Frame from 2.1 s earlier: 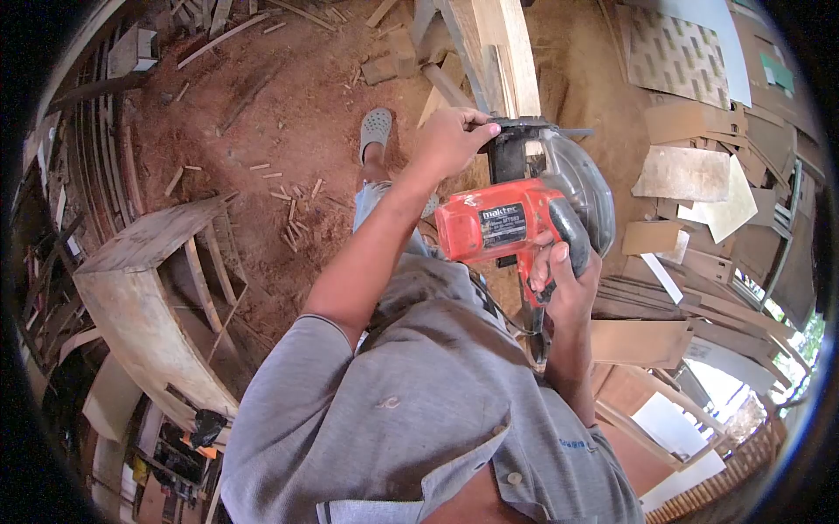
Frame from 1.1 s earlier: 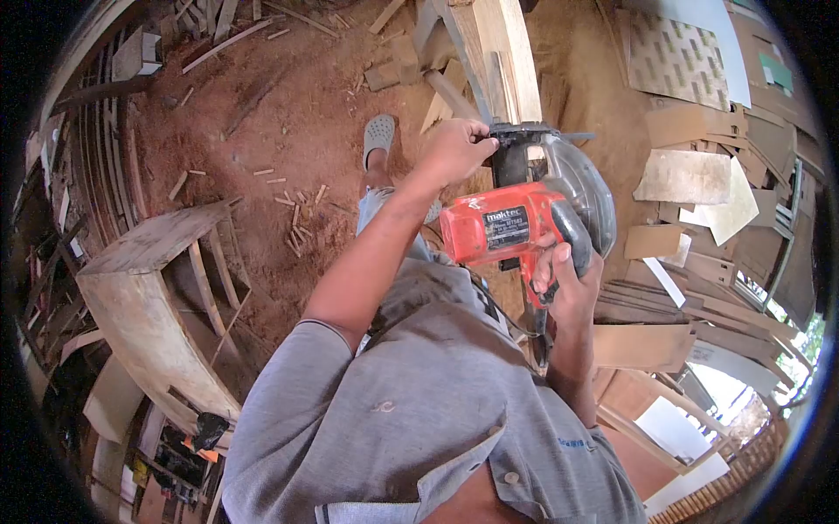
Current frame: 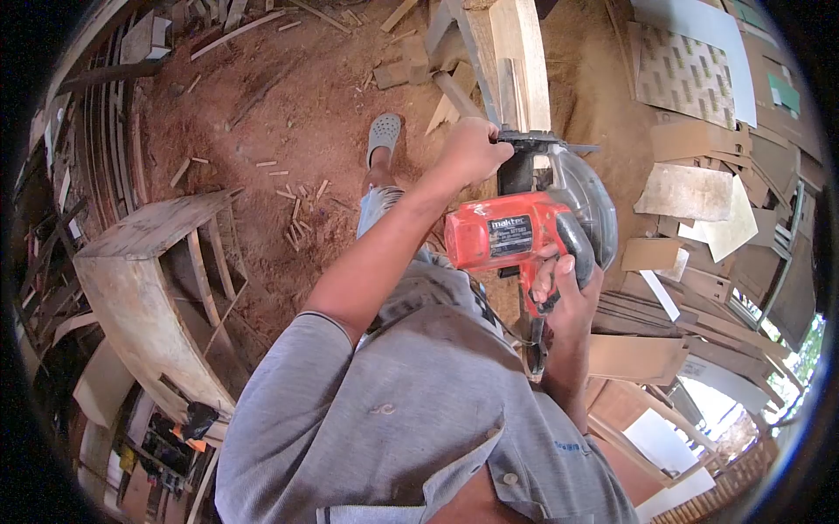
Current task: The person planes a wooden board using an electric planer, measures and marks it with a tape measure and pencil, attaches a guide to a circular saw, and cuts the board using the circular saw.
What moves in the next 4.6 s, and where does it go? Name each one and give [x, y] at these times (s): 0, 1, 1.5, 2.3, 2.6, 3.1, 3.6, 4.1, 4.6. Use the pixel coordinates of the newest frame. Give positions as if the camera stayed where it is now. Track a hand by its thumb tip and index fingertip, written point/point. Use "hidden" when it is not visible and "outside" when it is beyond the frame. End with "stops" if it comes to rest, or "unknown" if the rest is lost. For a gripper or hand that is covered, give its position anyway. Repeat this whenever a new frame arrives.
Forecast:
red circular saw with edge guide: [536, 220] [536, 219] [536, 219] [538, 217] [537, 219] [552, 221] [564, 215] [561, 216] [548, 209]
left hand: [504, 150]/[496, 150] [501, 145]/[495, 147] [500, 150]/[501, 150] [502, 149]/[501, 151] [501, 147]/[500, 150] [511, 155]/[526, 136] [518, 149]/[539, 150] [508, 138]/[528, 138] [497, 139]/[521, 146]

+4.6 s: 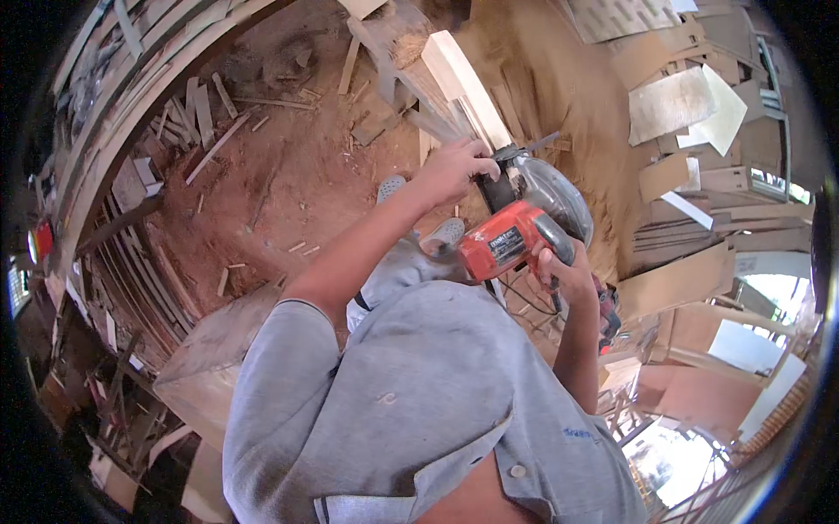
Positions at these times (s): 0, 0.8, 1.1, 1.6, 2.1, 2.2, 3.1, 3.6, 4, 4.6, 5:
left hand: [471, 178]/[491, 176] [494, 181]/[482, 178] [493, 181]/[489, 174] [485, 183]/[491, 174] [478, 173]/[484, 174] [479, 173]/[484, 173] [488, 175]/[490, 159] [497, 175]/[481, 178] [500, 170]/[478, 179] stops
right hand: [540, 251]/[540, 255] [538, 247]/[535, 252] [538, 249]/[535, 255] [533, 256]/[534, 254] [535, 250]/[538, 251] [534, 249]/[538, 251] [539, 247]/[539, 252] [560, 247]/[545, 257] [560, 238]/[548, 260] stops

